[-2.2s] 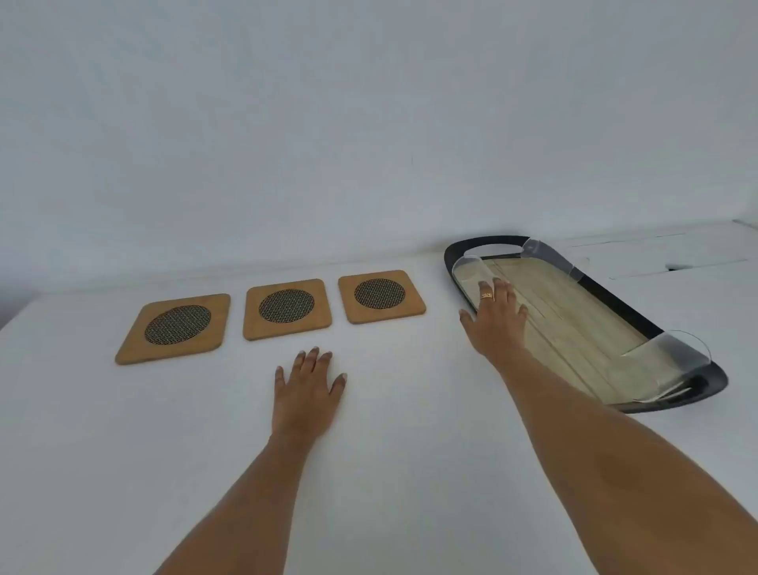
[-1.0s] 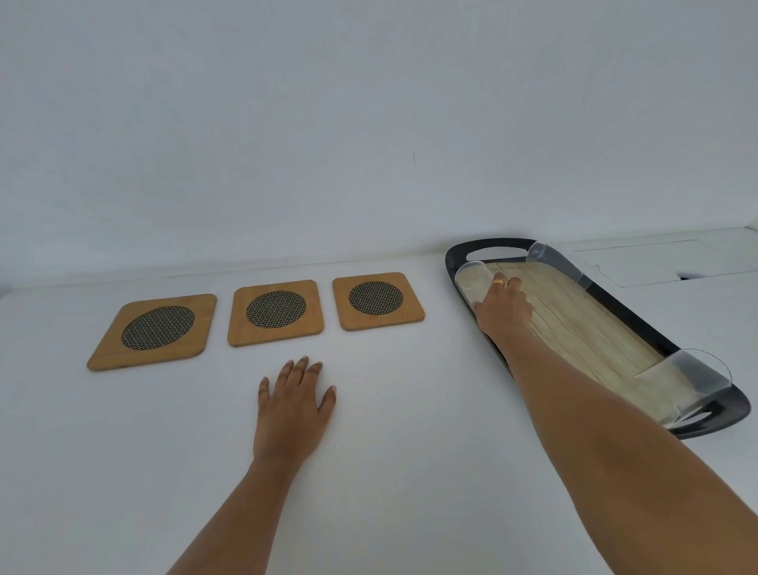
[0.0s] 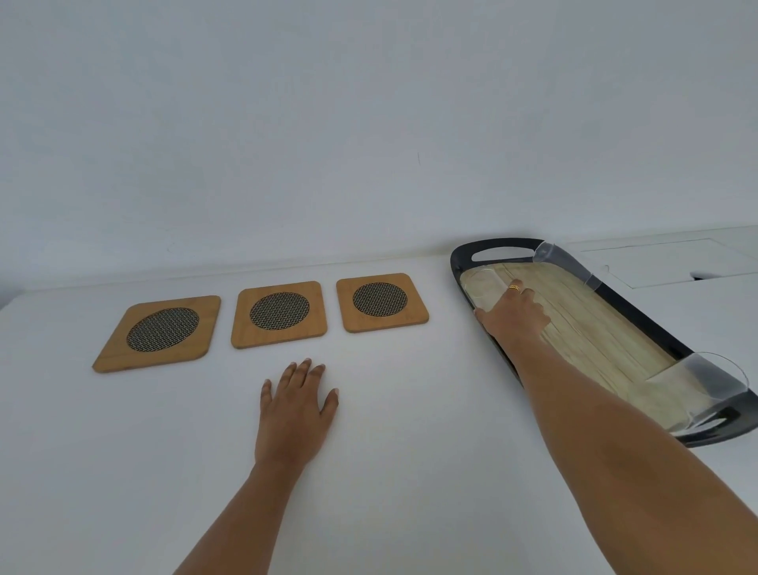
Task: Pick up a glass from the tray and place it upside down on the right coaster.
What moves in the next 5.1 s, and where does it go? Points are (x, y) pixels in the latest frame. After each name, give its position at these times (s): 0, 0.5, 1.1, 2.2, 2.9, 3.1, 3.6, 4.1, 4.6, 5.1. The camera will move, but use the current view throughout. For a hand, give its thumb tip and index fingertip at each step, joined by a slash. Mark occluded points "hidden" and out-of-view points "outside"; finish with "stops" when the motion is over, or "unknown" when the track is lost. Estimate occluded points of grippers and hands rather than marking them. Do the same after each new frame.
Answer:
clear drinking glass: (493, 293) (510, 297) (503, 285) (417, 311) (403, 285) (397, 281) (379, 272) stops
left hand: (332, 386)/(319, 358) (333, 385)/(319, 358) (330, 389)/(319, 361) (317, 399)/(311, 370) (318, 385)/(305, 358) stops
right hand: (479, 311)/(520, 286) (489, 301)/(528, 296) (482, 284)/(525, 269) (400, 305)/(401, 310) (385, 292)/(416, 257) (377, 277)/(415, 241) (365, 263)/(390, 233) (369, 262)/(371, 235) (367, 263)/(378, 231) (391, 304)/(409, 280)

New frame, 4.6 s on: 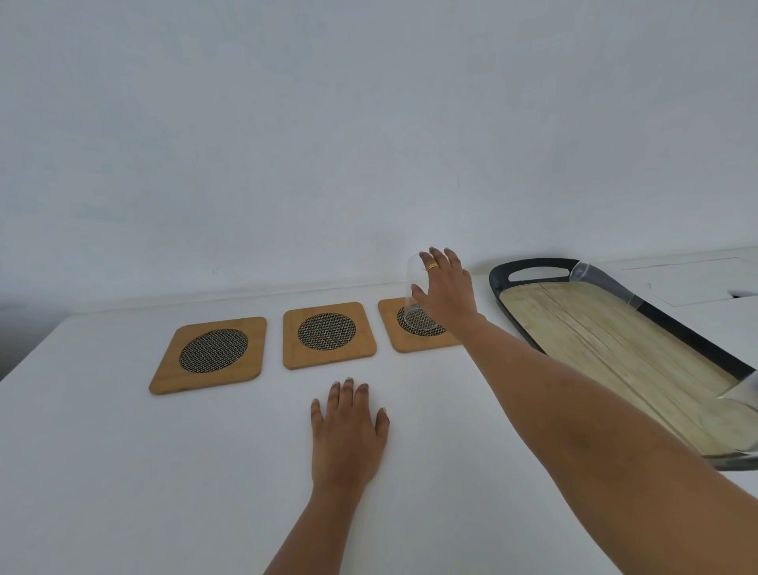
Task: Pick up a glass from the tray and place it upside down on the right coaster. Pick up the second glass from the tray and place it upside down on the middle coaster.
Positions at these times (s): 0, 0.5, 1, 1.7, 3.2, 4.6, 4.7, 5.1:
clear drinking glass: (741, 410) (741, 410) (741, 410) (741, 410) (713, 407) (587, 337) (558, 337) (469, 361)
left hand: (379, 404)/(360, 376) (380, 407)/(361, 379) (426, 424)/(406, 391) (467, 434)/(449, 398) (468, 434)/(449, 397) (444, 435)/(428, 400) (430, 436)/(415, 401) (330, 428)/(314, 399)
right hand: (417, 283)/(425, 252) (446, 322)/(461, 299) (488, 399)/(494, 385) (710, 375)/(736, 367) outside/(743, 375) (607, 307)/(610, 312) (597, 303)/(576, 314) (499, 322)/(450, 349)

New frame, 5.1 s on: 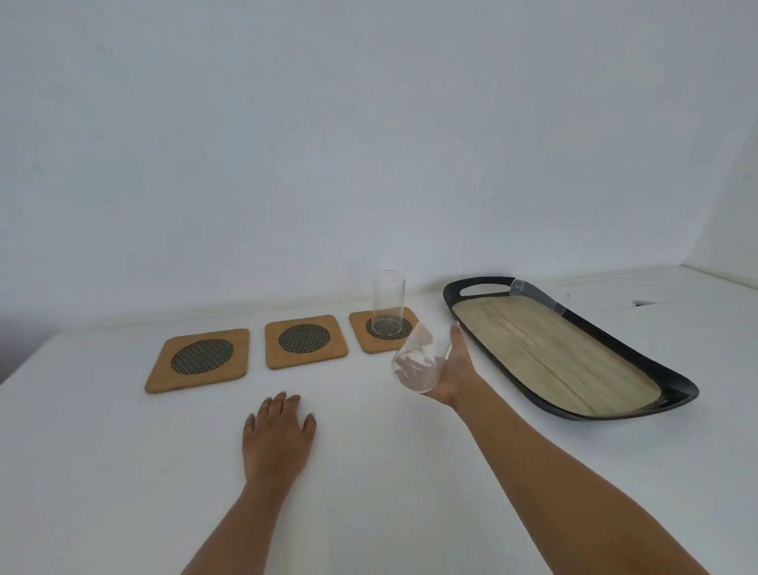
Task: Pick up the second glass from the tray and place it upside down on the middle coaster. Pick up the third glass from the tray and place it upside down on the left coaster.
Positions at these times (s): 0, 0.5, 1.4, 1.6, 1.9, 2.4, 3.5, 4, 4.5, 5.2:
clear drinking glass: (423, 353) (362, 340) (311, 296) (308, 301) (301, 309) stops
left hand: (309, 411)/(295, 390) (271, 411)/(250, 394) (271, 411)/(249, 394) (271, 411)/(249, 394) (271, 411)/(248, 394) (271, 411)/(250, 395) (271, 409)/(250, 394) (271, 410)/(250, 395) (386, 402)/(377, 379) (456, 368)/(441, 345)
right hand: (443, 317)/(407, 343) (363, 316)/(350, 329) (299, 294)/(321, 268) (295, 297)/(312, 266) (286, 301)/(305, 270) (283, 299)/(303, 275) (284, 302)/(302, 275) (297, 370)/(303, 336) (419, 356)/(427, 338) (526, 328)/(545, 305)

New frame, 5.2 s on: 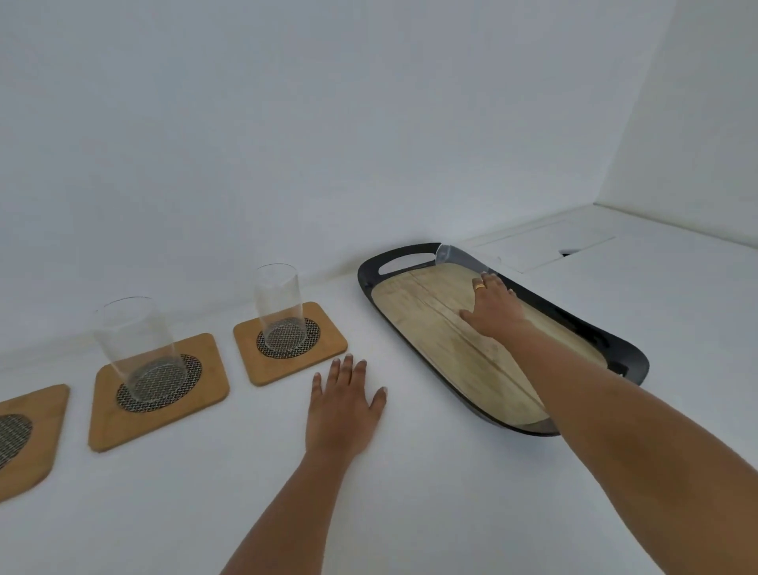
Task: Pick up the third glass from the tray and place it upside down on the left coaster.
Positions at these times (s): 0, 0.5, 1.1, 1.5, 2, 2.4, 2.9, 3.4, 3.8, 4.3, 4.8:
clear drinking glass: (467, 261) (467, 261) (454, 261) (448, 271) (442, 281) (444, 282) (472, 300) (446, 305) (409, 347) (309, 383) (178, 435)
left hand: (380, 383)/(359, 352) (381, 385)/(359, 351) (382, 385)/(361, 351) (382, 386)/(361, 353) (382, 384)/(360, 352) (380, 385)/(359, 355) (370, 411)/(353, 379) (333, 484)/(316, 438) (250, 560)/(231, 505) outside outside
right hand: (459, 310)/(477, 277) (464, 285)/(480, 251) (453, 253)/(463, 248) (433, 290)/(465, 259) (429, 306)/(455, 265) (442, 310)/(462, 276) (473, 293)/(496, 297) (465, 287)/(477, 293) (463, 295)/(415, 324) (326, 366)/(290, 365) (149, 414)/(109, 453)

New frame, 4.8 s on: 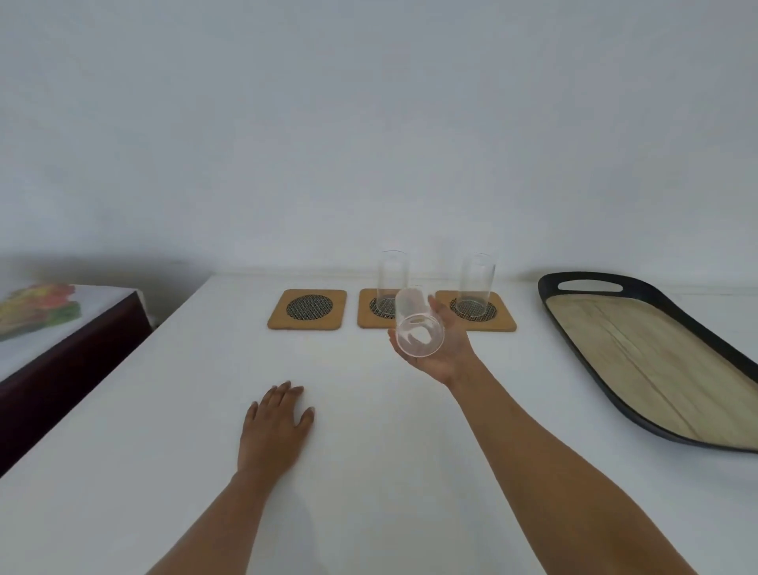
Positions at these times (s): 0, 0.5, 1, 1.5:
clear drinking glass: (417, 322) (347, 301) (312, 287) (312, 278)
left hand: (308, 405)/(299, 382) (280, 389)/(269, 369) (270, 373)/(260, 355) (270, 371)/(260, 353)
right hand: (422, 297)/(400, 309) (340, 282)/(340, 296) (301, 281)/(319, 261) (298, 271)/(310, 244)

